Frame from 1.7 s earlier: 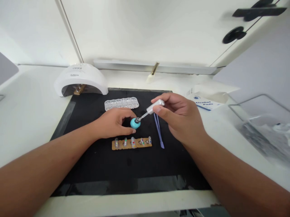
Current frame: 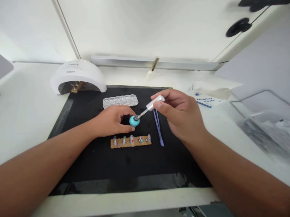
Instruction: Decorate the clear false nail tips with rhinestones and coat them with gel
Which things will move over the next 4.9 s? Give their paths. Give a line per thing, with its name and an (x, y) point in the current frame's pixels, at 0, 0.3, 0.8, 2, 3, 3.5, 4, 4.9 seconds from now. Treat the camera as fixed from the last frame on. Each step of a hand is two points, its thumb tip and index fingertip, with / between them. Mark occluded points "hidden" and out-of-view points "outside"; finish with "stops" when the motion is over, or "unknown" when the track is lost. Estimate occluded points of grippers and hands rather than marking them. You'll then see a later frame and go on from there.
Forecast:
silver cap with gel brush: (155, 103) (158, 106) (151, 126) (149, 125) (149, 122) (148, 122) (148, 122) (149, 119)
right hand: (151, 100)/(151, 101) (154, 102)/(156, 102) (146, 127)/(147, 126) (145, 126)/(146, 125) (144, 123)/(145, 121) (143, 122)/(145, 121) (143, 122)/(145, 121) (142, 119)/(147, 120)

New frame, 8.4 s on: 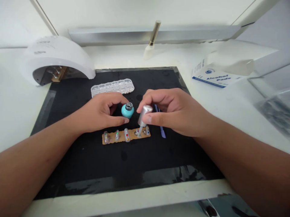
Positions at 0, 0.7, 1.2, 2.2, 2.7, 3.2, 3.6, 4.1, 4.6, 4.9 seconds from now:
turquoise gel bottle: (127, 110) (128, 110) (127, 110) (128, 110) (127, 108) (124, 104) stops
silver cap with gel brush: (145, 116) (149, 112) (147, 108) (145, 109) (150, 104) (154, 87) (143, 71) (134, 82) (130, 86) (134, 81)
left hand: (128, 119)/(129, 112) (128, 119)/(129, 112) (128, 119)/(129, 112) (128, 118)/(129, 111) (127, 117)/(128, 110) (123, 111)/(124, 104) (125, 114)/(125, 107) stops
right hand: (138, 117)/(142, 115) (141, 112)/(145, 111) (139, 110)/(144, 109) (138, 112)/(142, 110) (143, 103)/(146, 103) (149, 82)/(149, 85) (136, 68)/(138, 66) (127, 83)/(132, 82) (123, 89)/(127, 89) (129, 81)/(132, 81)

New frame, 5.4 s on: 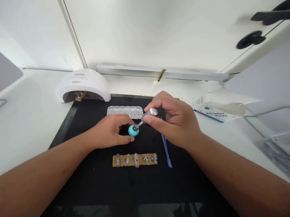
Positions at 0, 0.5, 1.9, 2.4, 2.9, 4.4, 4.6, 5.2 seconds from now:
silver cap with gel brush: (149, 115) (150, 114) (150, 142) (145, 143) (145, 143) (148, 137) (159, 127) (150, 123)
right hand: (144, 114)/(148, 116) (145, 112)/(148, 114) (146, 139)/(145, 138) (141, 143)/(142, 140) (141, 143)/(141, 140) (144, 134)/(145, 134) (154, 125)/(154, 125) (146, 123)/(149, 123)

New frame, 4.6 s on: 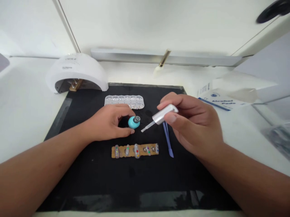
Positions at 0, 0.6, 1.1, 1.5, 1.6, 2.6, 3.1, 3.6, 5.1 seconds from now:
silver cap with gel brush: (164, 115) (153, 111) (153, 109) (157, 107) (157, 107) (158, 105) (158, 104) (162, 107) (147, 137)
right hand: (157, 112)/(158, 112) (148, 111)/(151, 111) (148, 109)/(151, 111) (152, 106)/(155, 106) (152, 106)/(155, 106) (154, 102)/(156, 103) (154, 100)/(155, 101) (157, 102)/(158, 103) (142, 138)/(143, 135)

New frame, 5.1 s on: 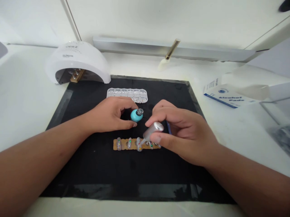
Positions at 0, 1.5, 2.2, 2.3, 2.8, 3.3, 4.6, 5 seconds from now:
silver cap with gel brush: (153, 131) (153, 127) (153, 128) (153, 130) (154, 129) (148, 126) (152, 124) (152, 121)
right hand: (147, 132)/(148, 129) (148, 125)/(147, 122) (147, 129)/(147, 127) (147, 132)/(147, 128) (147, 130)/(147, 127) (142, 130)/(147, 129) (146, 123)/(147, 120) (147, 120)/(148, 119)

